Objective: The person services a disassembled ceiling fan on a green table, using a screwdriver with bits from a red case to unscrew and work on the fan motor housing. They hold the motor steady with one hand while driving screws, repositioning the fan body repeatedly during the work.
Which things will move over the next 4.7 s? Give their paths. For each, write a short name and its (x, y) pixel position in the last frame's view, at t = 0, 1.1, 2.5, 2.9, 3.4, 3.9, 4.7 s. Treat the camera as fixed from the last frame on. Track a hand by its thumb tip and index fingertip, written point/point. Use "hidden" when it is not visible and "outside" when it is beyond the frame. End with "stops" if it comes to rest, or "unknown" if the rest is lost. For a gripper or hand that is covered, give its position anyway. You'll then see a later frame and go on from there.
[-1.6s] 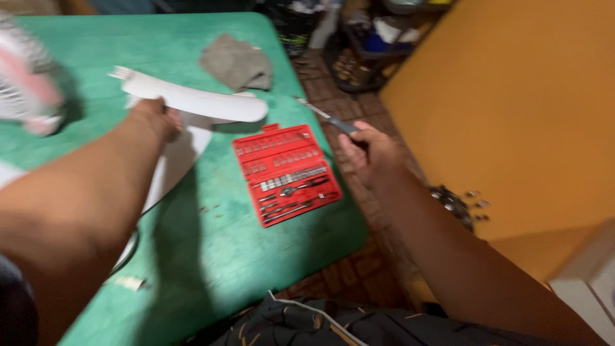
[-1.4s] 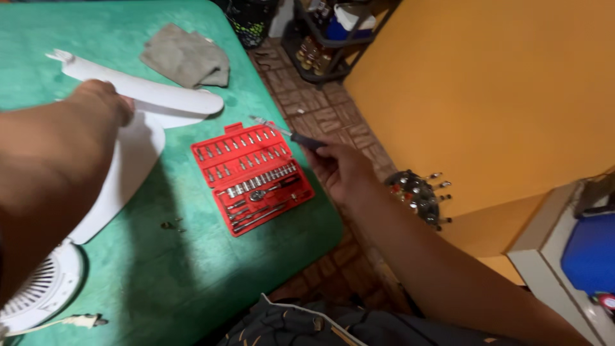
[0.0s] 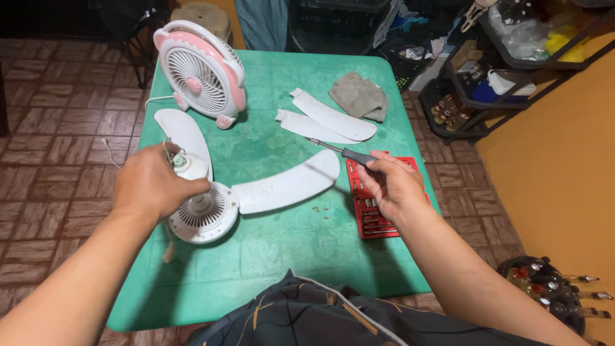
black-handled screwdriver: (348, 154) (199, 211) (188, 223) (202, 208) (215, 196) (217, 196) (216, 202)
white ceiling fan motor with attached blades: (202, 204) (141, 241) (173, 233) (191, 227) stops
left hand: (206, 188)/(175, 154) (134, 253)/(113, 196) (191, 276)/(181, 273) (226, 227)/(214, 210) (230, 212)/(224, 203) (234, 208)/(230, 200) (233, 211)/(229, 207)
right hand: (371, 164)/(372, 154) (208, 208)/(208, 196) (184, 214)/(196, 211) (210, 210)/(197, 204) (214, 199)/(216, 189) (214, 201)/(212, 192) (214, 204)/(209, 195)

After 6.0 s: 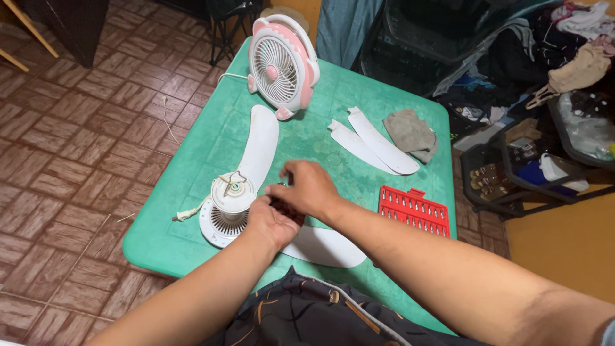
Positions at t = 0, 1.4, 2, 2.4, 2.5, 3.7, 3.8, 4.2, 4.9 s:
black-handled screwdriver: (287, 187) (268, 197) (274, 191) (263, 200) (265, 198) (255, 199) (258, 196) (251, 201) (266, 194)
left hand: (270, 194)/(282, 190) (223, 160)/(228, 161) (271, 226)/(269, 221) (271, 222)/(265, 202) (267, 218)/(268, 204) (262, 211)/(266, 208) (262, 211)/(265, 211) (262, 209)/(265, 206) (267, 209)/(264, 194)
right hand: (273, 192)/(282, 180) (280, 195)/(265, 185) (264, 200)/(268, 181) (260, 204)/(256, 192) (260, 204)/(258, 193) (253, 205)/(257, 185) (252, 204)/(259, 191) (253, 204)/(251, 189) (264, 201)/(261, 183)

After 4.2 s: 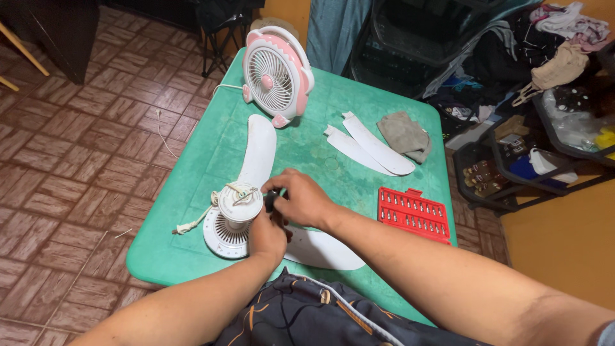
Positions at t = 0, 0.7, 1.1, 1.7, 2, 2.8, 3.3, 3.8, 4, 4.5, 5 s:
black-handled screwdriver: (270, 200) (282, 193) (285, 198) (290, 197) (288, 196) (297, 192) (292, 195) (289, 195) (290, 202) (295, 205) (281, 190)
left hand: (277, 208)/(279, 206) (283, 208)/(278, 194) (288, 212)/(285, 198) (290, 210)/(283, 196) (288, 207)/(280, 206) (279, 195)/(288, 195) (280, 192)/(291, 195) (282, 191)/(287, 190) (286, 198)/(294, 195) (294, 212)/(298, 210) (259, 235)/(259, 234)
right hand: (272, 202)/(268, 189) (281, 200)/(276, 183) (287, 202)/(274, 178) (290, 201)/(285, 184) (296, 199)/(286, 186) (289, 195)/(289, 184) (290, 194)/(281, 178) (281, 196)/(288, 185) (292, 201)/(288, 191) (303, 209)/(297, 195) (276, 194)/(272, 186)

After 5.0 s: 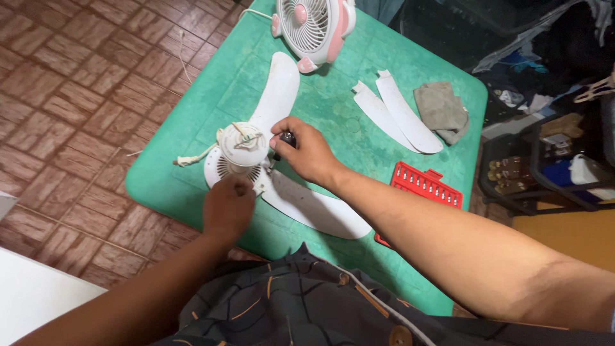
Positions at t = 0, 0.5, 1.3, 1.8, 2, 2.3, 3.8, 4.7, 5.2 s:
black-handled screwdriver: (283, 143) (284, 154) (294, 153) (296, 157) (301, 158) (306, 153) (303, 183) (313, 174) (295, 174)
white ceiling fan motor with attached blades: (240, 159) (240, 159) (240, 159) (240, 159) (240, 159) (240, 159) (239, 170) (244, 174) (242, 174)
left hand: (251, 188)/(251, 187) (276, 177)/(269, 166) (290, 168)/(289, 173) (292, 171)/(293, 173) (290, 170)/(287, 167) (290, 171)/(282, 171) (277, 193)/(273, 185) (285, 198)/(281, 192) (284, 191)/(279, 177)
right hand: (276, 147)/(274, 136) (293, 157)/(279, 145) (295, 160)/(295, 141) (300, 165)/(293, 148) (305, 159)/(293, 148) (297, 164)/(296, 149) (313, 190)/(295, 184) (310, 184)/(299, 163) (290, 182)/(287, 168)

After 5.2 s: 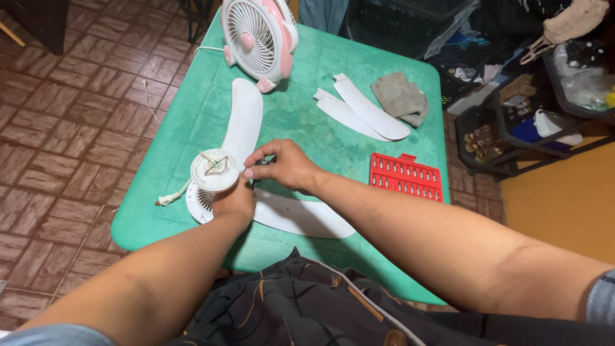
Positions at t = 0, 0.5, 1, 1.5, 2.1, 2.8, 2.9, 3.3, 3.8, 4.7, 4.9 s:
black-handled screwdriver: (258, 168) (263, 169) (265, 169) (263, 169) (264, 168) (302, 160) (318, 165) (383, 191) (443, 227) (305, 202) (298, 202)
left hand: (255, 189)/(248, 178) (262, 184)/(255, 176) (266, 183)/(257, 175) (263, 184)/(254, 172) (252, 196)/(241, 184) (254, 190)/(249, 188) (258, 190)/(252, 187) (308, 191)/(302, 188) (367, 200)/(363, 199) (299, 207)/(299, 197) (292, 207)/(294, 199)
right hand: (254, 176)/(249, 164) (258, 182)/(249, 161) (259, 178)/(263, 164) (256, 179)/(260, 166) (270, 174)/(257, 167) (310, 162)/(303, 153) (327, 168)/(321, 157) (397, 198)/(398, 184) (461, 237)/(464, 226) (359, 137)/(369, 116) (351, 129)/(366, 108)

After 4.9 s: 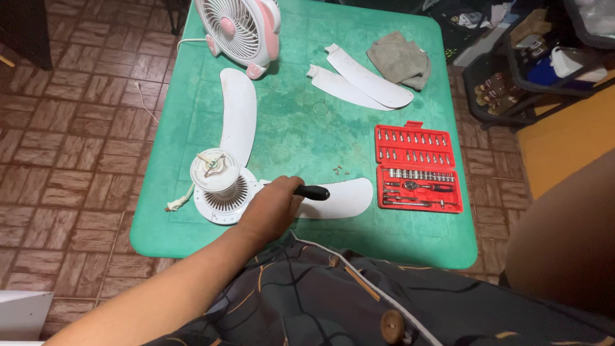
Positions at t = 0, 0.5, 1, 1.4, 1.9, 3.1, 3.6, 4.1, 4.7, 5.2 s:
black-handled screwdriver: (306, 191) (289, 197) (275, 191) (266, 188) (259, 184) (219, 178) (223, 175) (222, 174) stops
left hand: (300, 198)/(301, 189) (289, 204)/(287, 193) (267, 197)/(269, 192) (259, 196)/(260, 190) (252, 196)/(253, 190) (231, 205)/(236, 214) (230, 200)/(242, 210) (228, 168)/(242, 167) (233, 175)/(238, 175) (232, 171)/(240, 173)
right hand: (351, 105)/(364, 78) (302, 186)/(311, 153) (271, 198)/(275, 192) (261, 196)/(264, 191) (247, 192)/(255, 183) (206, 184)/(232, 176) (218, 182)/(219, 168) (211, 185)/(229, 166) (209, 184)/(219, 167) (210, 184)/(214, 160)

